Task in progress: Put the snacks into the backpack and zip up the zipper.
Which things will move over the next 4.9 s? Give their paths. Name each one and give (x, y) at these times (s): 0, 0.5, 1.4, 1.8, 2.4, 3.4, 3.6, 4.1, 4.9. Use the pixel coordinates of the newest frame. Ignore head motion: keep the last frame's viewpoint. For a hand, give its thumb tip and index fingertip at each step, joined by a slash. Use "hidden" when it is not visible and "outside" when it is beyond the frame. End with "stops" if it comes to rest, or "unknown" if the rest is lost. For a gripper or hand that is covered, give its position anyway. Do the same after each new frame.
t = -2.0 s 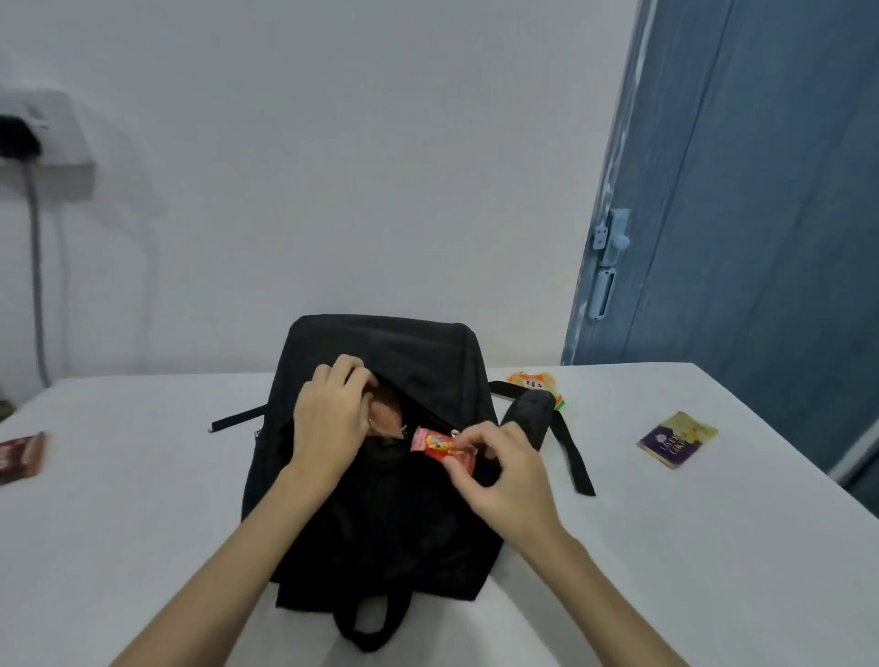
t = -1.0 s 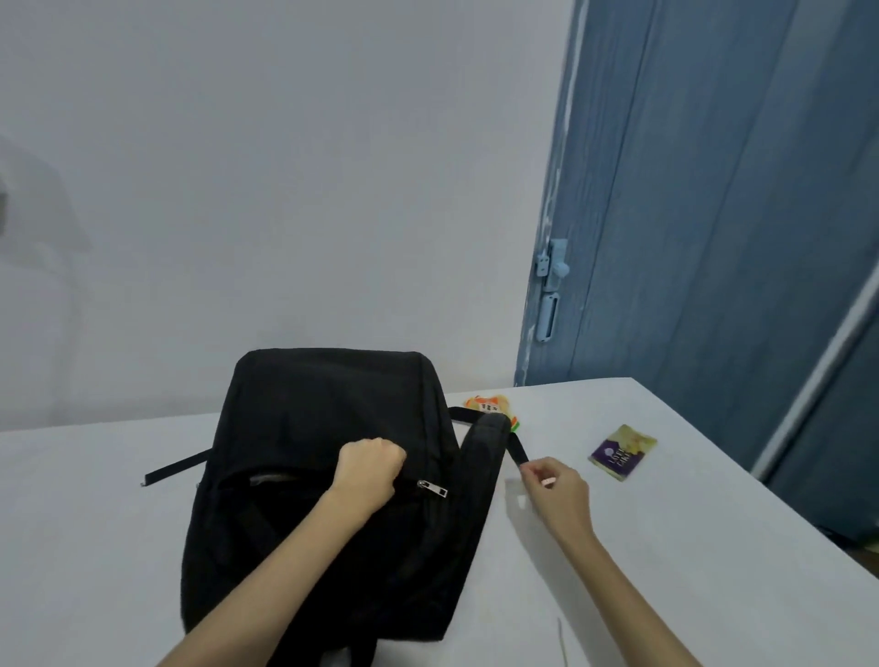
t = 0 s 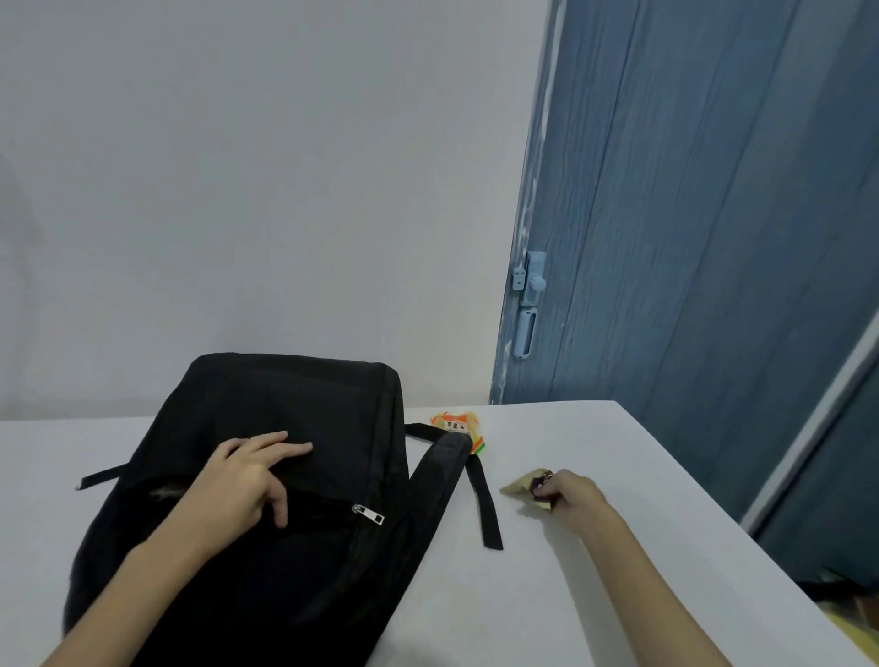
purple and gold snack packet: (532, 487) (401, 471) (288, 494) (318, 468) hidden hidden hidden hidden hidden
orange and yellow snack bag: (457, 430) (457, 430) (457, 430) (457, 430) (454, 419) (342, 552) (275, 525) (267, 497) hidden
left hand: (230, 540)/(267, 536) (244, 473)/(279, 449) (282, 445)/(289, 461) (324, 484)/(301, 488) (323, 507)/(310, 515) (242, 495)/(221, 475) (237, 431)/(229, 439) (193, 522)/(203, 472) (167, 511)/(198, 479)
right hand: (531, 503)/(536, 486) (404, 466)/(393, 432) (408, 474)/(399, 472) (480, 461)/(478, 456) (459, 427)/(477, 432) (340, 529)/(336, 532) (287, 509)/(283, 514) (288, 518)/(291, 488) (357, 464)/(338, 451)

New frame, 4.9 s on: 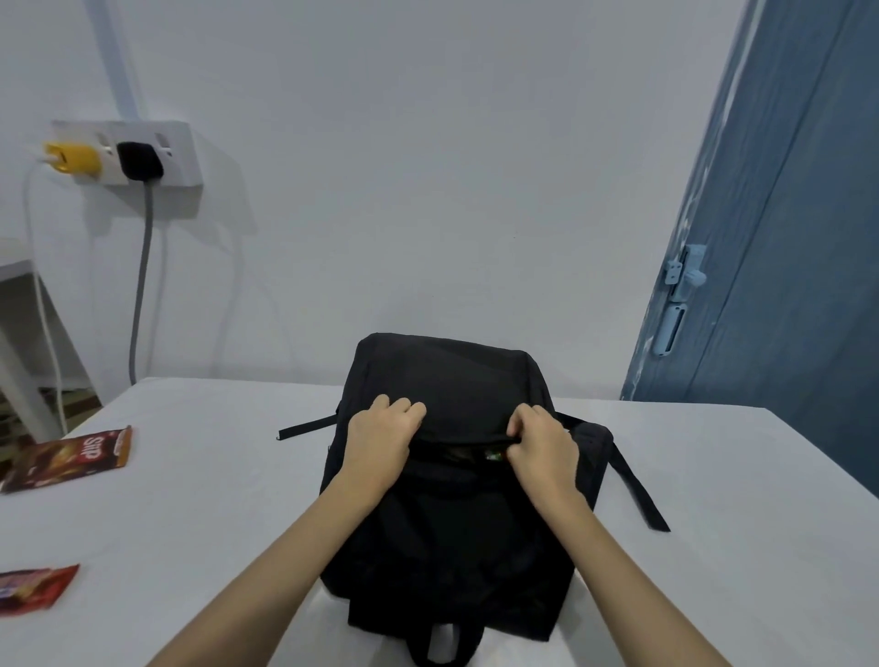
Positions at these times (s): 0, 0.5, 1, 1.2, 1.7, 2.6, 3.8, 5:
black backpack: (450, 476) (449, 477) (456, 481) (459, 483) (433, 485) (423, 485) (450, 479) (456, 482)
red biscuit packet: (33, 589) (33, 589) (33, 589) (33, 589) (19, 594) (405, 468) (473, 467) hidden
left hand: (375, 466)/(402, 441) (467, 471)/(484, 449) (456, 474)/(461, 456) (360, 445)/(372, 442) (4, 604)/(11, 551) (352, 468)/(359, 453) (409, 448)/(422, 429) (203, 443)/(224, 414)
right hand: (532, 444)/(515, 430) (516, 473)/(525, 444) (515, 469)/(496, 461) (481, 434)/(457, 439) (191, 589)/(172, 584) (411, 485)/(412, 467) (500, 467)/(519, 445) (499, 473)/(493, 463)

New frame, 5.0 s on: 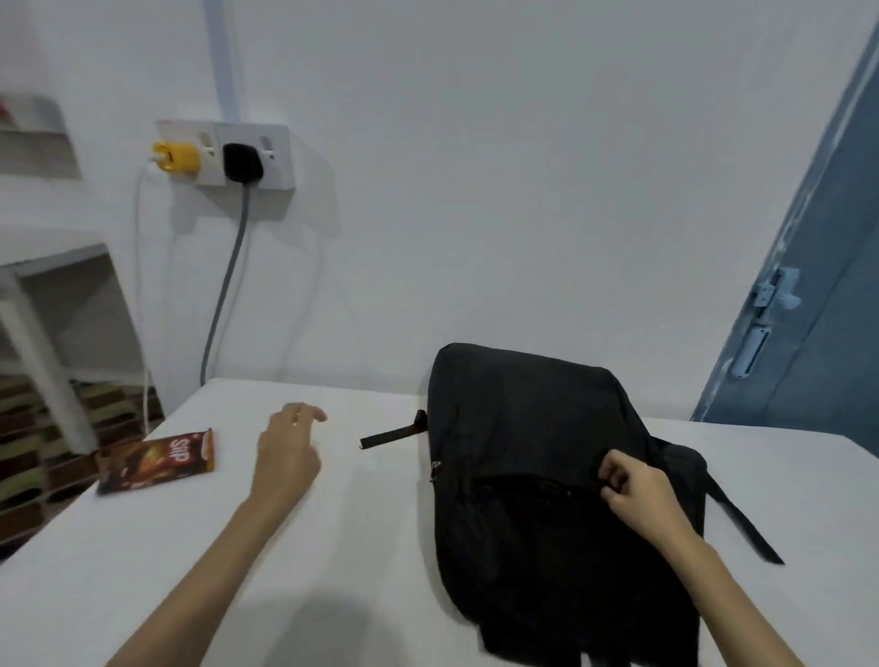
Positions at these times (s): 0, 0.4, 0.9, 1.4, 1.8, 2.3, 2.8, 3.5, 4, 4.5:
black backpack: (556, 502) (557, 505) (554, 505) (555, 504) (569, 503) (556, 502) (550, 497) (570, 502) (560, 497) (556, 360)
brown SIP snack packet: (155, 461) (184, 454) (510, 413) (648, 566) (584, 463) hidden hidden hidden hidden hidden
left hand: (301, 452)/(321, 423) (179, 473)/(187, 450) (473, 419)/(488, 404) (511, 470)/(537, 468) (590, 479)/(571, 451) (541, 481)/(560, 465) (667, 552)/(631, 545) (541, 476)/(528, 494) (441, 458)/(449, 476) (416, 284)/(424, 286)
right hand: (606, 495)/(604, 486) (605, 493)/(597, 483) (590, 428)/(571, 455) (645, 560)/(610, 548) (583, 456)/(583, 453) (653, 518)/(663, 504) (658, 511)/(654, 510) (657, 505)/(652, 498) (654, 496)/(659, 508) (689, 314)/(713, 313)

